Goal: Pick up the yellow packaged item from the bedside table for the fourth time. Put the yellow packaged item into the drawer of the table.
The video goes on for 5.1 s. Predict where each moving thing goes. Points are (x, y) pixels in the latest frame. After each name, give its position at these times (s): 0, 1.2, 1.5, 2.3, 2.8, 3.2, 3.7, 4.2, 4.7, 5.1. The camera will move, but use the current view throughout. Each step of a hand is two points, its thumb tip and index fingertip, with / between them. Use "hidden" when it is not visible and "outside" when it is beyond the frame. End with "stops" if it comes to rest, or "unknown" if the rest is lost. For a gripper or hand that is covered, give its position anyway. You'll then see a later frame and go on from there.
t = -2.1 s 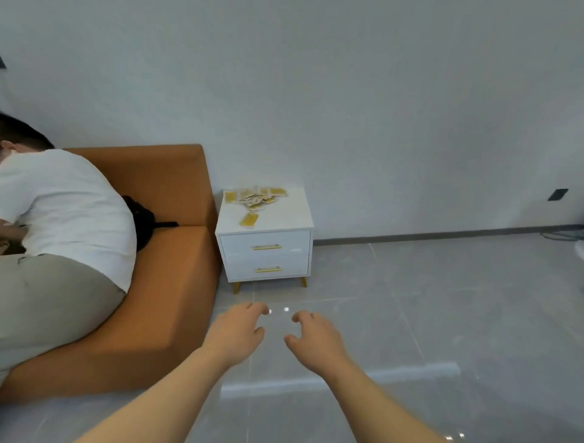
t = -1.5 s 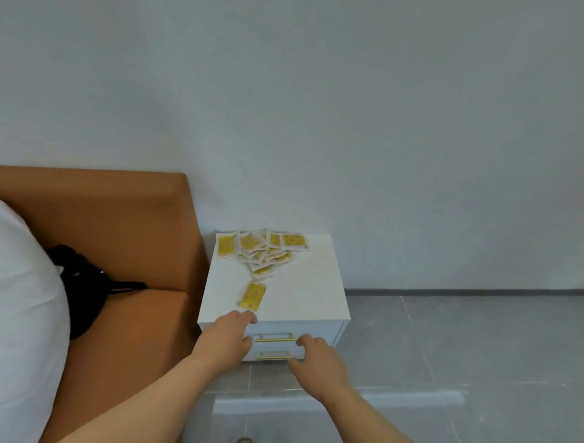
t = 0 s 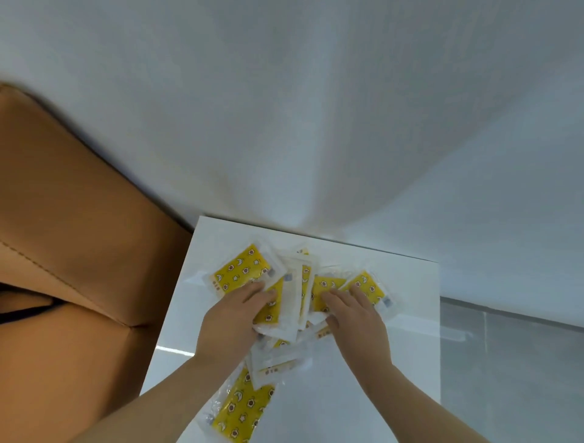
first bunch of yellow packets: (292, 287) (300, 316) (306, 338) (365, 348) hidden hidden hidden hidden hidden hidden
left hand: (259, 363)/(273, 308) (279, 322)/(258, 270) (294, 347)/(267, 294) (316, 337)/(309, 324) unknown
right hand: (329, 340)/(320, 310) (331, 321)/(351, 257) (333, 350)/(348, 295) (450, 361)/(457, 360) unknown

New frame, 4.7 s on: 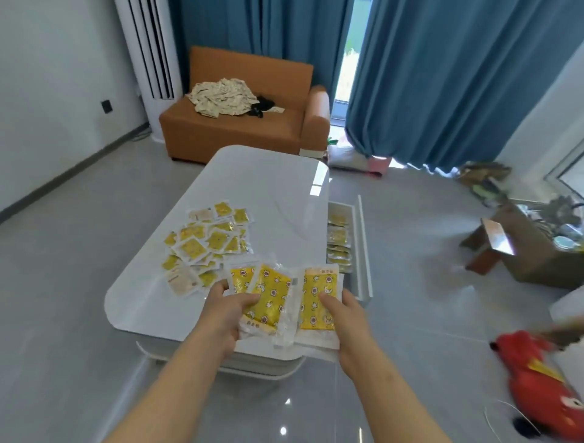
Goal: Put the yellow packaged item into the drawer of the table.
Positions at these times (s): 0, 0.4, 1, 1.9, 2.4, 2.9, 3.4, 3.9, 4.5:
first bunch of yellow packets: (284, 301) (380, 257) (397, 212) (368, 249) (337, 284) (339, 289) (336, 281) stops
left hand: (261, 298)/(247, 280) (367, 258)/(353, 243) (394, 199)/(389, 199) (366, 242)/(356, 240) (335, 279)/(328, 276) (337, 288)/(328, 284) (333, 285)/(330, 284) (332, 274)/(326, 273) (327, 283)/(322, 284)
right hand: (317, 295)/(312, 288) (409, 250)/(404, 245) (408, 196)/(409, 193) (366, 234)/(361, 230) (336, 273)/(329, 272) (331, 271)/(329, 274) (327, 255)/(322, 252) (334, 267)/(330, 267) (323, 249)/(322, 253)

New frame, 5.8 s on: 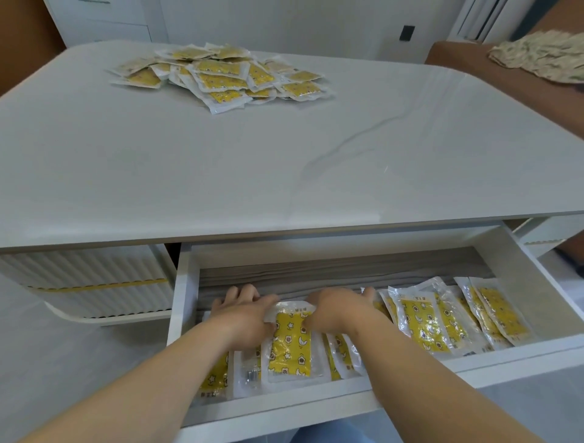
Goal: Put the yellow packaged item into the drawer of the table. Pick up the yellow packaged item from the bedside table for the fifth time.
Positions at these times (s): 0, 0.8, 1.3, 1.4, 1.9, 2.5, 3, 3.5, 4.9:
first bunch of yellow packets: (281, 349) (262, 358) (262, 358) (262, 358) hidden hidden hidden hidden hidden
left hand: (277, 318)/(282, 289) outside unknown
right hand: (309, 320)/(308, 293) outside unknown

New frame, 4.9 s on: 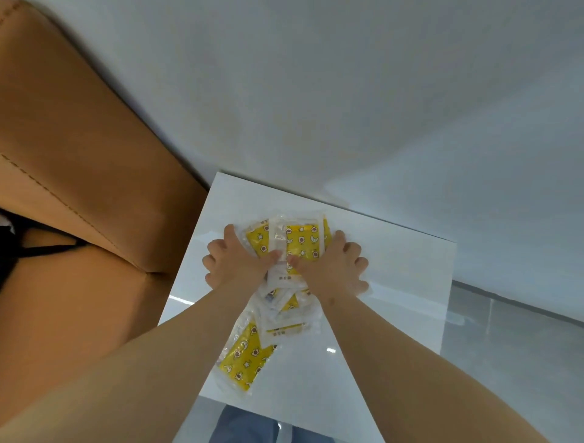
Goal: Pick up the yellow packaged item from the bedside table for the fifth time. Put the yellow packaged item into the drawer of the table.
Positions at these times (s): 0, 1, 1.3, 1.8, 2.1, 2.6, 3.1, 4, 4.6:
second bunch of yellow packets: (287, 245) (303, 271) (325, 283) (360, 321) (369, 331) (417, 389) hidden hidden hidden
left hand: (280, 247)/(232, 224) (271, 262)/(248, 248) (279, 269)/(265, 258) (304, 300)/(298, 294) (312, 314)/(304, 304) (316, 353)/(313, 332) unknown
right hand: (285, 252)/(337, 233) (340, 281)/(349, 283) (372, 294)/(370, 294) (415, 327)/(422, 323) (424, 328)/(433, 326) (530, 408)/(536, 372) unknown

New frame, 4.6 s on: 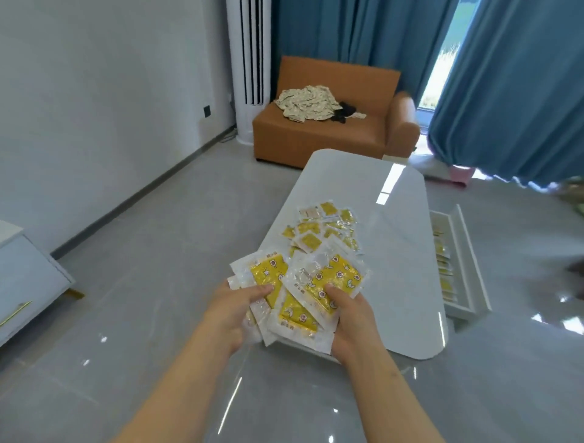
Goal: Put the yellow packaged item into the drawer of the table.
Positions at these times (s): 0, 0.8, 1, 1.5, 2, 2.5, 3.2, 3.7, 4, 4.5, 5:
second bunch of yellow packets: (299, 290) (580, 286) (579, 253) (558, 207) (522, 207) (497, 209) (482, 236) (447, 272) (443, 282) (443, 278) (444, 271)
left hand: (275, 292)/(267, 279) (545, 266)/(557, 264) (550, 236)/(540, 234) (538, 208)/(544, 199) (510, 201)/(506, 205) (488, 206)/(483, 208) (475, 239)/(474, 239) (442, 275)/(437, 273) (436, 291)/(433, 289) (433, 287)/(425, 288) (438, 274)/(426, 269)
right hand: (319, 289)/(319, 277) outside outside (565, 209)/(558, 207) (527, 202)/(518, 200) (498, 203)/(492, 201) (480, 230)/(473, 228) (443, 265)/(436, 264) (441, 273)/(432, 272) (444, 272)/(441, 272) (438, 267)/(435, 265)

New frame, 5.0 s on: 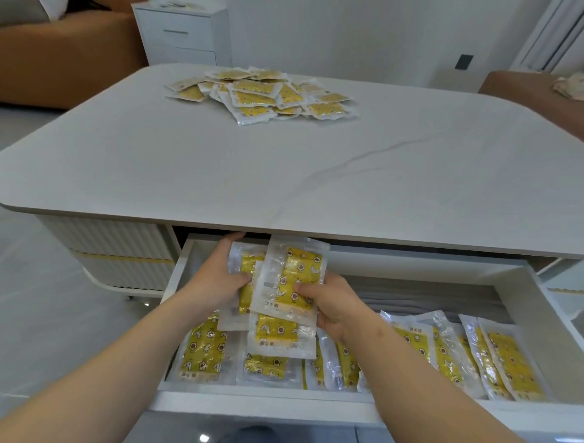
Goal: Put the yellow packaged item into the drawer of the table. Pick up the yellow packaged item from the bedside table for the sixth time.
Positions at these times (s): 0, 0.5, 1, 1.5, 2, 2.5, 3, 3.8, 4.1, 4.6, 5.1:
second bunch of yellow packets: (276, 297) (284, 308) (285, 312) (283, 305) (303, 338) (299, 345) (292, 345) (283, 359) (283, 359) (283, 359) hidden
left hand: (252, 269)/(246, 227) (238, 319)/(251, 288) (228, 298)/(248, 276) (262, 294)/(272, 264) (280, 309)/(291, 289) (277, 356)/(289, 293) (271, 367)/(287, 294) (297, 308)/(302, 268) (317, 45)/(321, 26) outside outside
right hand: (291, 288)/(292, 277) (301, 288)/(303, 277) (300, 290)/(299, 278) (310, 275)/(309, 269) (338, 327)/(334, 325) (342, 334)/(359, 342) (332, 377)/(317, 305) (351, 302)/(356, 265) (471, 81)/(452, 68) outside outside

